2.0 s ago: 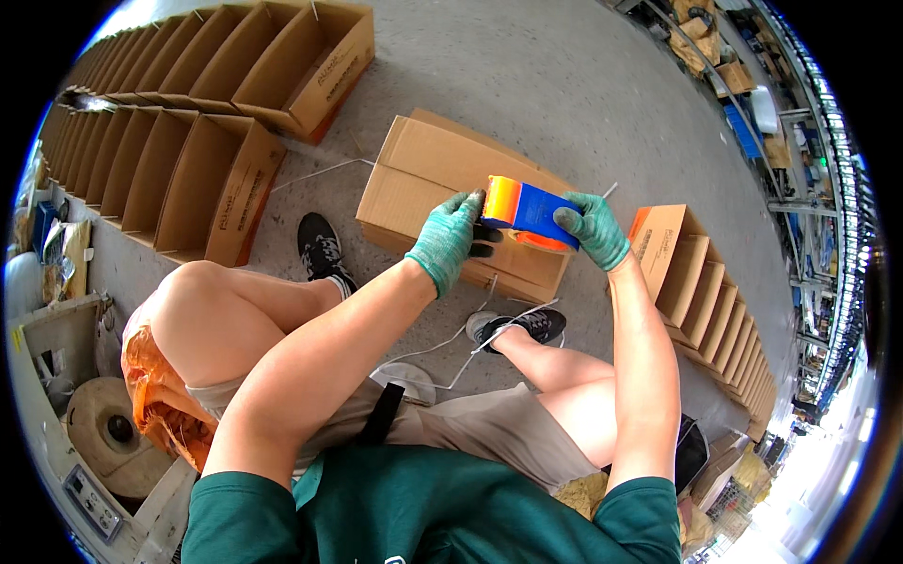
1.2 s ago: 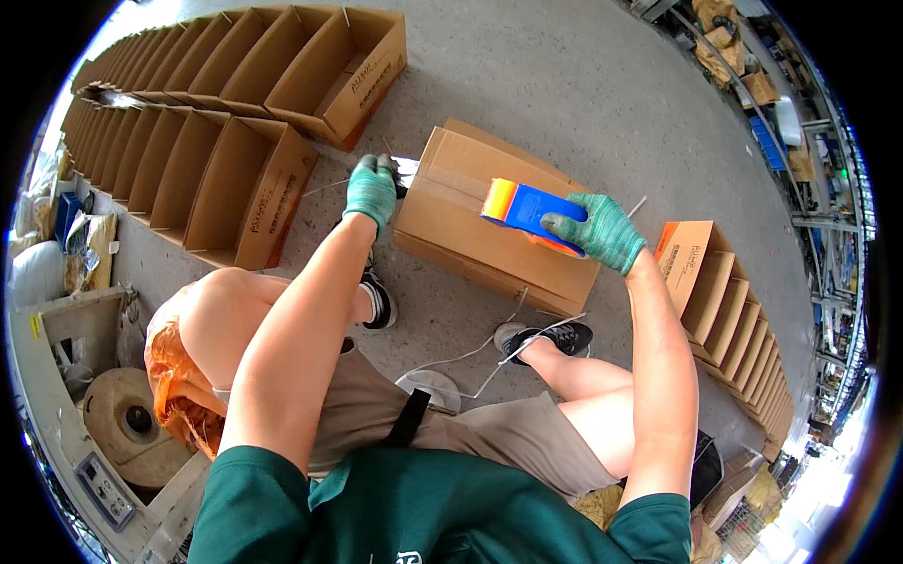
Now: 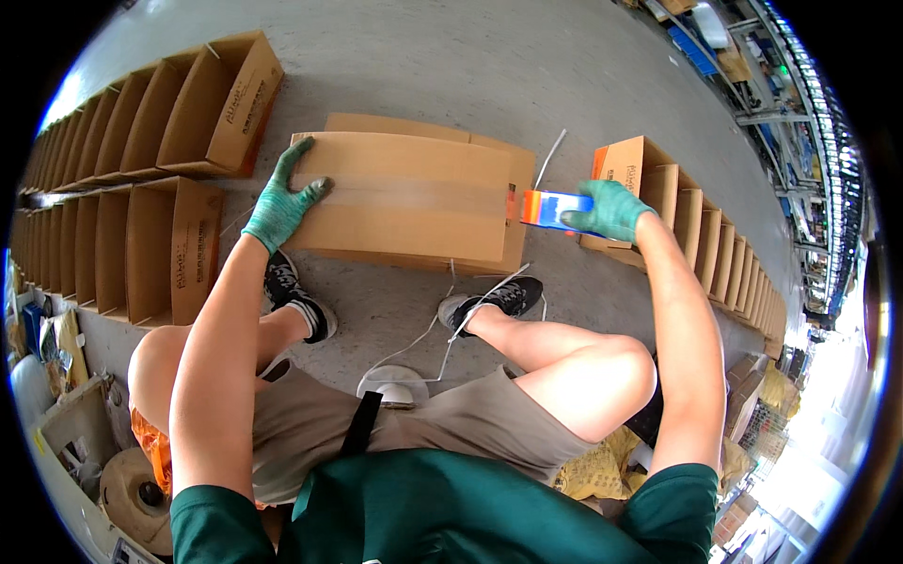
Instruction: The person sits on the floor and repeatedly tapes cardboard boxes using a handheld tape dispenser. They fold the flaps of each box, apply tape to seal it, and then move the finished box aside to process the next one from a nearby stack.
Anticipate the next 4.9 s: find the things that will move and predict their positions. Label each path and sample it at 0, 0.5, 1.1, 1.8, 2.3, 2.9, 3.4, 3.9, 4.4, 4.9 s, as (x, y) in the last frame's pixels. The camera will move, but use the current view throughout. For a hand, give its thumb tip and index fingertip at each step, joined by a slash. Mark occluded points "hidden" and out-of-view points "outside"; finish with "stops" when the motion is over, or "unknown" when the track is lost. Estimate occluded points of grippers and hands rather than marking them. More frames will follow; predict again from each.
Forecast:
blue and orange tape dispenser: (556, 211) (515, 199) (507, 233) (507, 233) (507, 233) (507, 233) (507, 233) (507, 233) (507, 233) (496, 224)
brown printed cardboard box: (402, 197) (402, 197) (400, 195) (408, 198) (487, 127) (596, 183) (594, 171) (611, 183) (658, 210) (658, 210)
row of open cardboard boxes: (701, 237) (701, 237) (701, 237) (701, 237) (701, 237) (701, 237) (701, 237) (708, 247) (734, 270) (734, 270)
left hand: (333, 185)/(313, 142) (332, 186)/(311, 145) (339, 185)/(316, 140) (296, 154)/(302, 178) (309, 48)/(318, 18) (364, 147)/(356, 125) (322, 213)/(327, 192) (318, 240)/(330, 209) (333, 245)/(336, 223) (310, 206)/(304, 190)
right hand: (570, 223)/(580, 206) (497, 209)/(505, 212) (380, 131)/(392, 106) (528, 172)/(514, 170) (641, 148)/(614, 141) (556, 232)/(580, 218) (517, 166)/(518, 152) (565, 198)/(561, 193) (574, 199)/(574, 198) (472, 258)/(472, 240)

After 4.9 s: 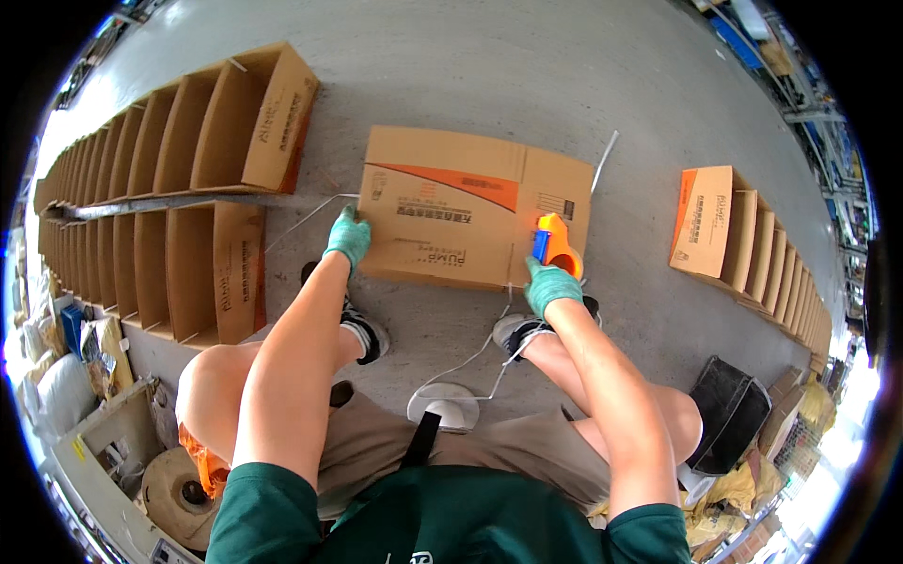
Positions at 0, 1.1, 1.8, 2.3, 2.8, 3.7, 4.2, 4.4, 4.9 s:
blue and orange tape dispenser: (556, 247) (596, 336) (596, 336) (596, 336) (596, 336) (596, 336) (569, 281) (576, 266) (543, 251)
brown printed cardboard box: (473, 207) (430, 169) (425, 207) (476, 222) (465, 222) stops
left hand: (361, 222)/(354, 204) (283, 191)/(267, 157) (269, 173)/(265, 179) (394, 289)/(405, 237) (396, 231)/(347, 162) (355, 199)/(355, 167) stops
right hand: (530, 280)/(530, 260) (580, 192)/(595, 131) (537, 230)/(518, 199) (560, 222)/(549, 202) (574, 183)/(569, 178) (526, 216)/(550, 176) (555, 258)/(563, 245) (540, 261)/(548, 253) (576, 191)/(569, 151)

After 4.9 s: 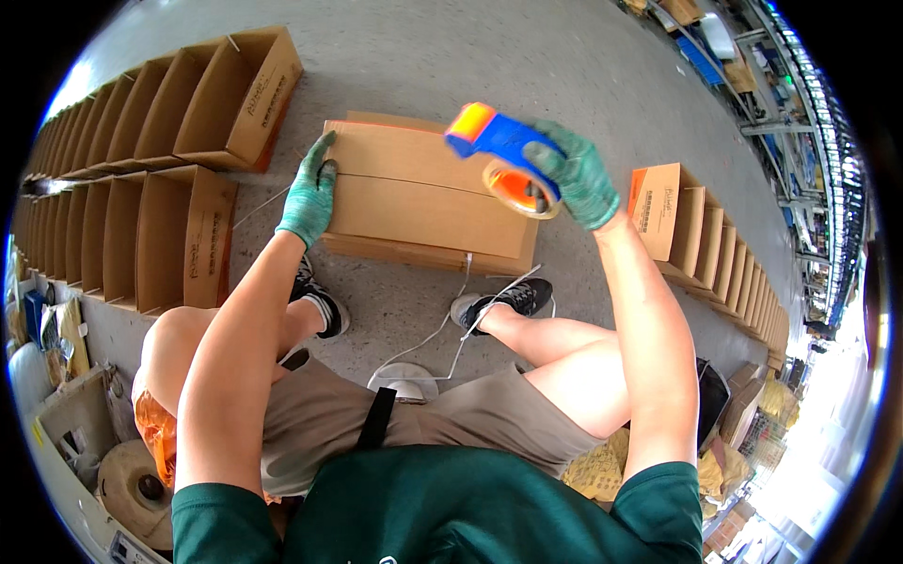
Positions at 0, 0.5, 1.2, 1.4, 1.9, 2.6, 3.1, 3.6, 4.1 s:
blue and orange tape dispenser: (508, 159) (472, 185) (467, 185) (456, 182) (438, 183) (614, 225) (527, 218) (525, 224) (524, 229)
left hand: (332, 165)/(333, 138) (346, 156)/(346, 133) (408, 167)/(415, 177) (301, 151)/(309, 167) (313, 172)/(309, 176) (337, 159)/(339, 133) (357, 174)/(335, 133) (374, 176)/(350, 132) (352, 167)/(336, 131)
right hand: (531, 152)/(525, 126) (501, 183)/(498, 172) (494, 188)/(502, 187) (476, 192)/(490, 188) (448, 188)/(480, 189) (611, 227)/(621, 228) (533, 229)/(533, 212) (535, 205)/(532, 206) (409, 155)/(423, 124)

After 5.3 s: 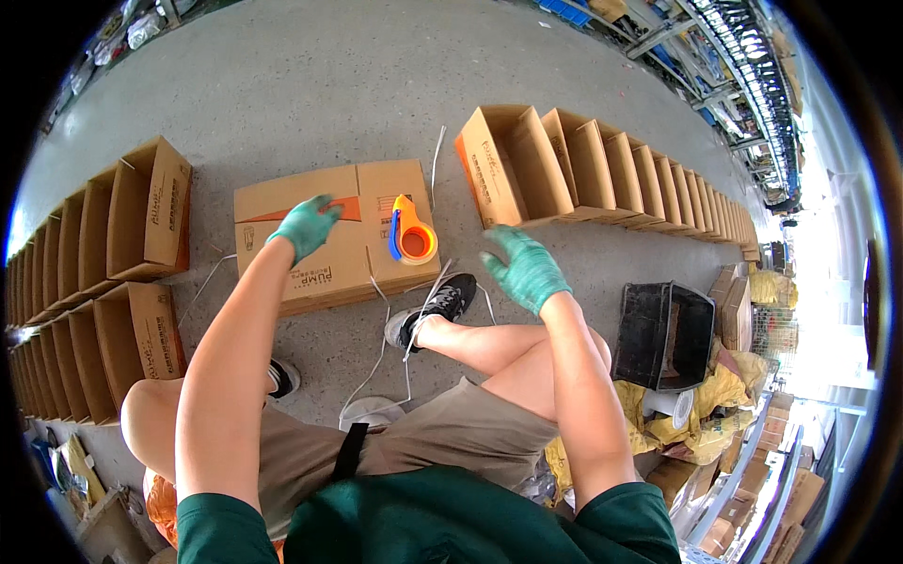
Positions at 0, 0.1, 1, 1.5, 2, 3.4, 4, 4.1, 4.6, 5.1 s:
blue and orange tape dispenser: (412, 233) (412, 233) (412, 233) (404, 224) (413, 258) (421, 256) stops
brown printed cardboard box: (332, 233) (332, 233) (332, 233) (316, 229) (258, 210) (311, 203) (314, 210) (303, 213) (303, 222) (294, 233)
row of open cardboard boxes: (669, 190) (669, 190) (639, 170) (647, 171) stops
left hand: (334, 210)/(326, 199) (284, 230)/(278, 222) (244, 290)/(237, 282) (239, 275)/(232, 264) (167, 281)/(160, 267) (238, 252)/(229, 247) (259, 239)/(218, 200) (255, 239)/(206, 199) (260, 253)/(211, 218) (216, 238)/(195, 219)
right hand: (486, 256)/(491, 229) (454, 252)/(458, 228) (497, 180)/(499, 169) (399, 255)/(397, 240) (393, 228)/(396, 207) (381, 198)/(378, 174) (389, 176)/(381, 178) (384, 173)/(379, 175) (378, 151)/(389, 150) (353, 202)/(364, 182)

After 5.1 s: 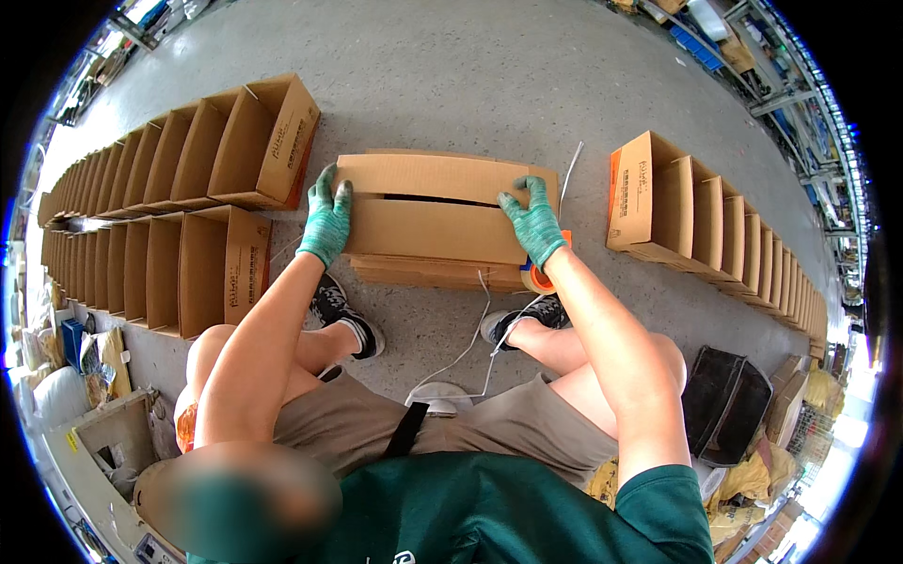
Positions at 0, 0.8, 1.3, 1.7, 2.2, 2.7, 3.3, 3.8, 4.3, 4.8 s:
blue and orange tape dispenser: (542, 268) (542, 268) (569, 214) (465, 177) (479, 196) (480, 197) (459, 196) (443, 201) (511, 205) (565, 221)
brown printed cardboard box: (437, 209) (436, 211) (442, 209) (437, 209) (418, 212) (418, 212) (418, 212) (424, 213) (430, 208) (439, 210)
left hand: (354, 188)/(334, 163) (347, 199)/(341, 165) (348, 197)/(344, 167) (352, 198)/(348, 167) (382, 183)/(378, 183) (430, 187)/(462, 205) (313, 187)/(319, 200) (336, 201)/(332, 203) (354, 189)/(357, 167) (379, 200)/(355, 165)
right hand: (502, 199)/(516, 182) (548, 211)/(549, 205) (554, 222)/(556, 214) (491, 168)/(487, 156) (507, 196)/(510, 198) (508, 193)/(515, 200) (475, 199)/(497, 202) (452, 203)/(482, 198) (525, 204)/(549, 210) (569, 224)/(571, 202)

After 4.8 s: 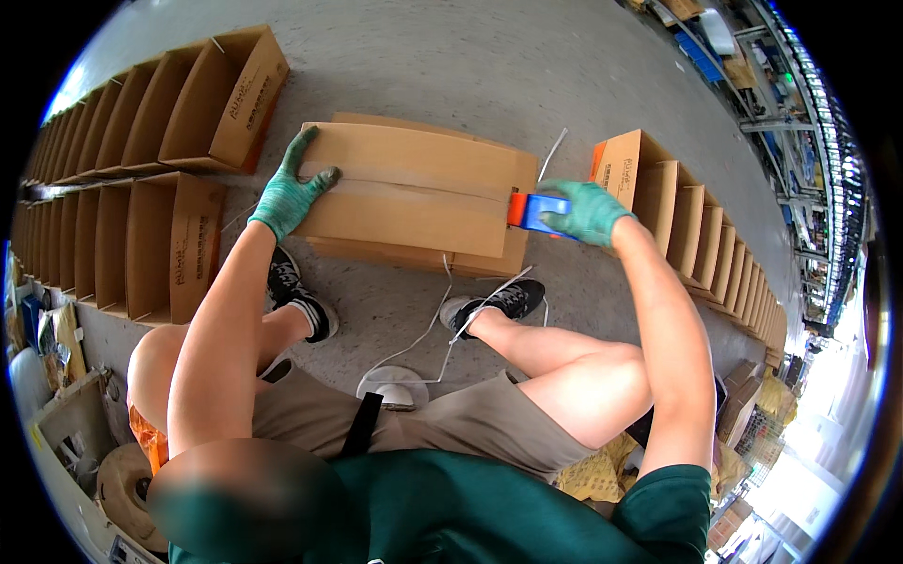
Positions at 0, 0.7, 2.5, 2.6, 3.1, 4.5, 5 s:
blue and orange tape dispenser: (543, 213) (505, 237) (505, 237) (505, 237) (505, 237) (505, 223) (496, 226)
brown printed cardboard box: (635, 183) (635, 183) (635, 183) (635, 183) (660, 200) (690, 224) (690, 224)
brown printed cardboard box: hidden hidden (604, 169) (598, 178) (590, 181) hidden hidden
brown printed cardboard box: (406, 190) (401, 189) (606, 170) (600, 178) (598, 180) (647, 200) (647, 200)
row of open cardboard boxes: (729, 250) (729, 250) (729, 250) (729, 250) (750, 240) (738, 261) (738, 261)
left hand: (338, 174)/(316, 132) (337, 177)/(311, 132) (367, 118)/(370, 88) (360, 128)/(366, 95) (337, 209)/(359, 160) (309, 218)/(314, 204) (314, 188)/(318, 184)
right hand: (547, 218)/(551, 193) (516, 189)/(525, 178) (576, 208)/(587, 209) (559, 208)/(573, 197) (529, 182)/(526, 168) (475, 253)/(478, 232) (475, 260)/(476, 243)

